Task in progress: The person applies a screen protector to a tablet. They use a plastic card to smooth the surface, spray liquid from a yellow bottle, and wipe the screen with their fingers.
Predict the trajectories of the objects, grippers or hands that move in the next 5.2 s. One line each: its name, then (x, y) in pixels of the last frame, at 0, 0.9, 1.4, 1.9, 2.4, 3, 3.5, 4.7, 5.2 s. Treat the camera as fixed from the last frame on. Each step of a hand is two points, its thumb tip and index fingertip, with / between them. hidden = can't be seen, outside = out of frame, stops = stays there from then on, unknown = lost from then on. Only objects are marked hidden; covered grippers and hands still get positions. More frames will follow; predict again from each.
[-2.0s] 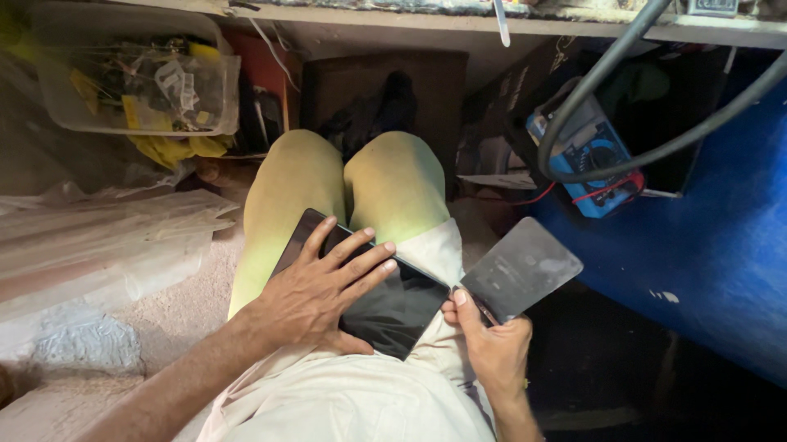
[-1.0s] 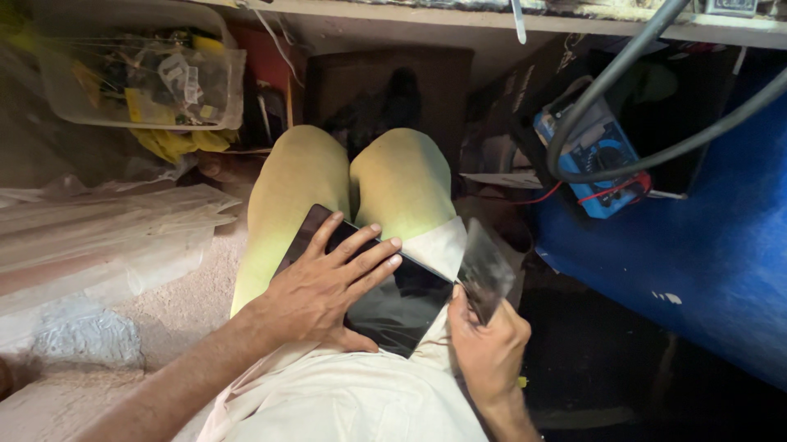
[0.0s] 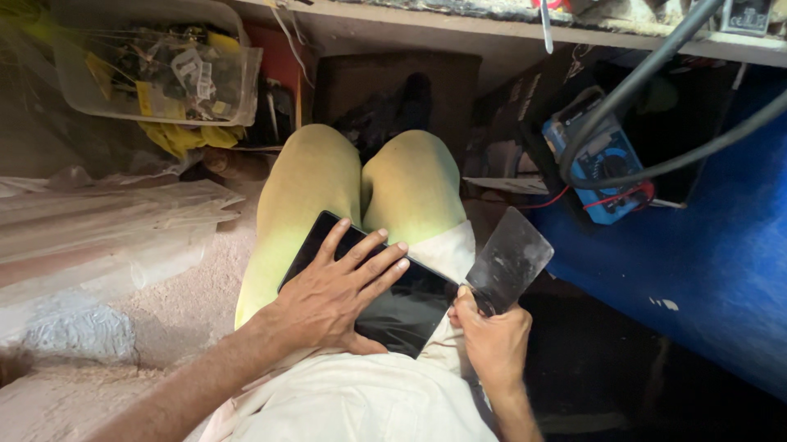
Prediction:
thin gray plastic card: (509, 262) (509, 264) (504, 263) (502, 263) (496, 263) (489, 281) (490, 278) (486, 287) (485, 280)
right hand: (461, 290)/(457, 299) (459, 296)/(453, 309) (458, 299)/(452, 311) (458, 301)/(453, 311) (458, 296)/(467, 319) (450, 313)/(455, 330) (463, 295)/(462, 304) (473, 284)/(466, 287) (468, 274)/(462, 279)

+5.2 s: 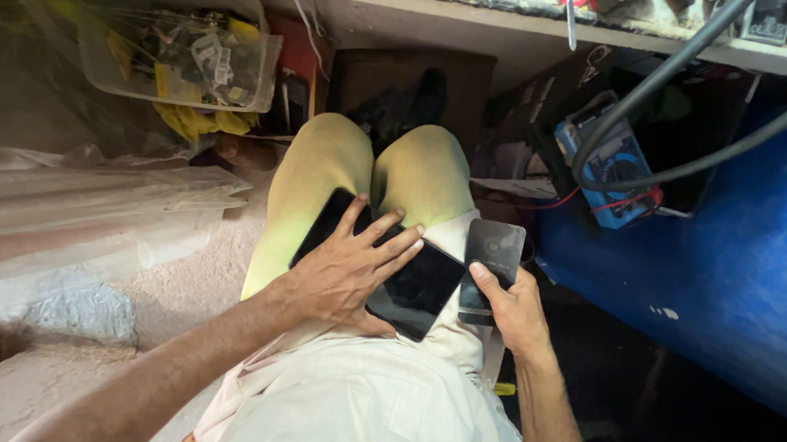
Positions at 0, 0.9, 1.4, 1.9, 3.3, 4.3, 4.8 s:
black tablet: (379, 266) (378, 265) (380, 264) (378, 240) (379, 230) stops
thin gray plastic card: (492, 273) (488, 269) (482, 294) (489, 243) (492, 262) (494, 277) (489, 299)
left hand: (392, 342)/(414, 241) (395, 338)/(416, 239) (393, 337)/(415, 237) (410, 307)/(409, 209) (408, 294)/(408, 194) stops
right hand: (476, 266)/(469, 271) (471, 268)/(471, 273) (461, 293)/(460, 302) (480, 231)/(479, 226) (467, 221)/(467, 224) (461, 244)/(469, 257) (454, 263)/(460, 275)

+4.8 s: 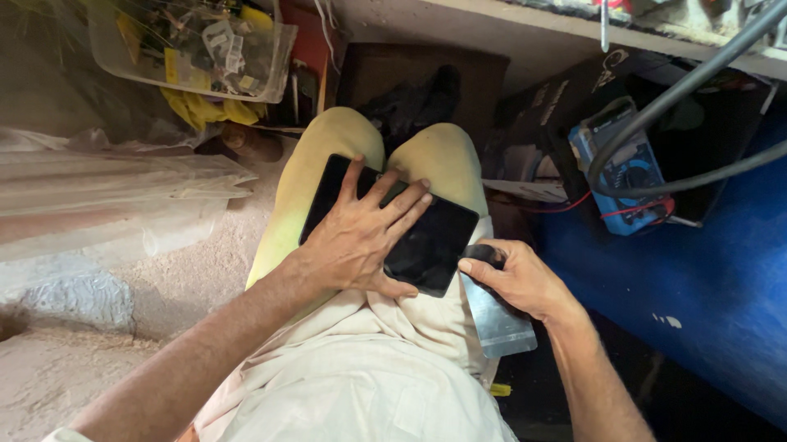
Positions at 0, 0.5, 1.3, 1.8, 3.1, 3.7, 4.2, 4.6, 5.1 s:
black tablet: (387, 226) (389, 225) (389, 225) (391, 225) (403, 257) (418, 270) (428, 270) stops
thin gray plastic card: (497, 301) (495, 306) (476, 342) (468, 346) (479, 293) (520, 293) (539, 213) (512, 189) (482, 159)
left hand: (414, 297)/(423, 194) (413, 298)/(422, 194) (414, 296)/(421, 193) (424, 289)/(419, 186) (444, 290)/(379, 198) (427, 233)/(392, 164) (452, 240)/(430, 190) (440, 235)/(402, 181) (437, 238)/(406, 178)
right hand: (463, 263)/(469, 276) (460, 270)/(472, 285) (446, 301)/(452, 316) (452, 294)/(447, 297) (478, 242)/(475, 242) (496, 251)/(498, 247) (490, 204)/(499, 185) (467, 196)/(473, 177) (435, 180)/(439, 157)

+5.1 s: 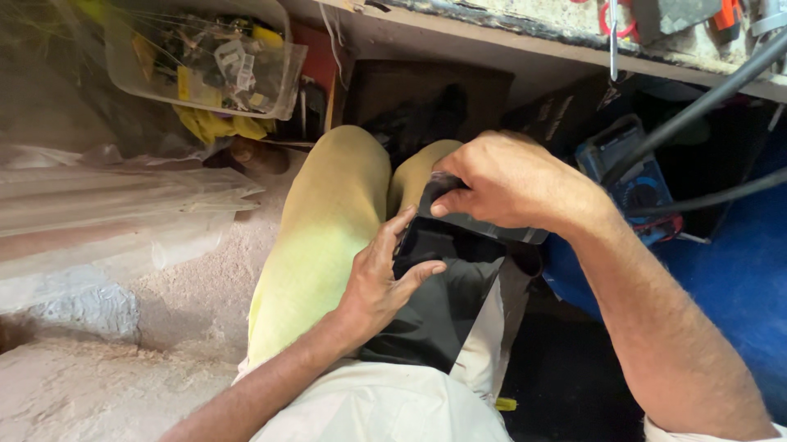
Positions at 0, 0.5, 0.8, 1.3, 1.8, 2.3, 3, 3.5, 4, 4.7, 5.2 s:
black tablet: (429, 295) (410, 341) (420, 384) (409, 344) (395, 296) (401, 256) (398, 250) (396, 247) (395, 245) (386, 235) (378, 221)
thin gray plastic card: (483, 209) (608, 197) hidden hidden hidden hidden hidden hidden hidden hidden hidden
yellow bottle with black nozzle: hidden hidden hidden hidden hidden (544, 282) (525, 304) (526, 317) (531, 326) (525, 332) (529, 346)
left hand: (440, 267)/(409, 208) (404, 299)/(390, 255) (396, 353)/(384, 314) (379, 337)/(365, 303) (361, 255)/(343, 222) (358, 209)/(339, 167) (351, 205)/(332, 168) (347, 202)/(328, 164) (345, 198)/(326, 160) (332, 192)/(310, 156) (320, 180)/(299, 146)
right hand: (437, 213)/(442, 189) (527, 153)/(534, 103) (478, 141)/(526, 81) outside outside (531, 321)/(564, 264) (517, 335)/(559, 279) (522, 346)/(563, 290) (527, 357)/(566, 299) (520, 364)/(568, 303) (525, 380)/(568, 321)

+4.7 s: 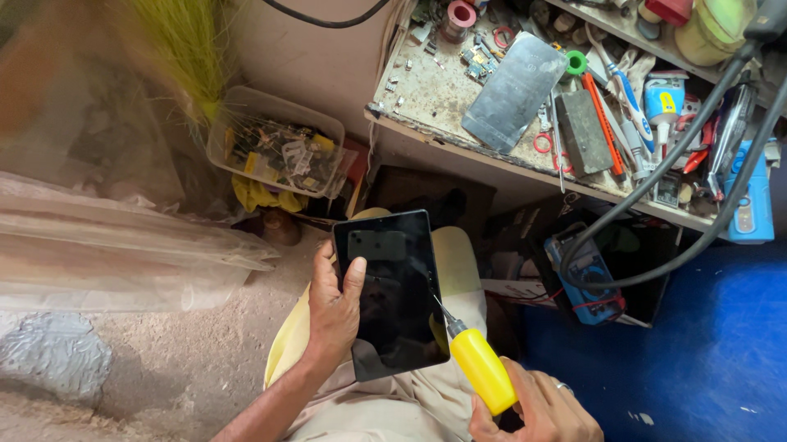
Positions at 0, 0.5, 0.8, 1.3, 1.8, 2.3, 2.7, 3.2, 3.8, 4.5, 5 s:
black tablet: (391, 295) (386, 285) (383, 283) (380, 268) (364, 258) (365, 256) (364, 261) (363, 261) (362, 264) (367, 271) (356, 268)
yellow bottle with black nozzle: (481, 367) (484, 381) (490, 385) (506, 144) (477, 50) (457, 61) stops
left hand: (361, 262)/(347, 239) (354, 254)/(341, 232) (349, 250)/(338, 227) (338, 233)/(328, 211) (321, 225)/(311, 207) (323, 226)/(313, 206) (322, 229)/(311, 208) (321, 229)/(309, 206) (323, 230)/(312, 206) (329, 237)/(319, 211) (318, 236)/(308, 211)
right hand: (478, 396)/(510, 351) (482, 413)/(512, 367) (485, 412)/(512, 368) (490, 179)/(522, 148) (454, 82)/(479, 71) (429, 97)/(472, 64) (441, 224)/(454, 194) (419, 308)/(419, 266) (402, 275)/(405, 228) (410, 260)/(411, 210) (423, 367)/(429, 315)

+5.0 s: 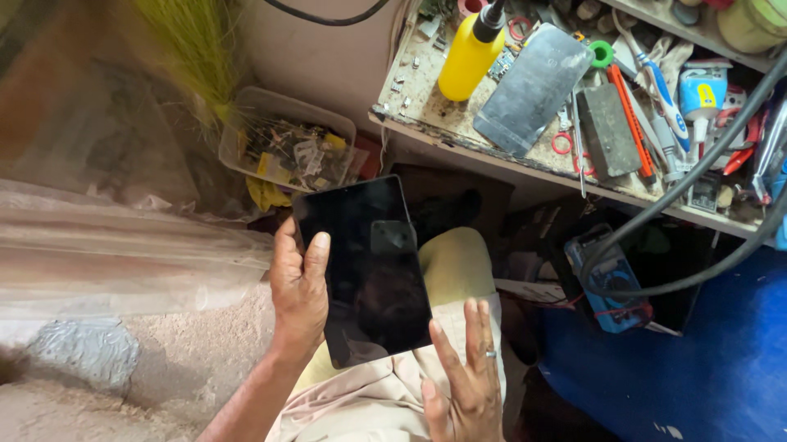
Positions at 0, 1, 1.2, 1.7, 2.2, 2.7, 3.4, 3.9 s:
right hand: (430, 377)/(437, 322) (404, 229)/(407, 176) (411, 264)/(415, 209) (437, 395)/(442, 341) (426, 344)/(430, 291) (414, 238)/(416, 185) (435, 387)/(441, 331) (391, 404)/(391, 347)

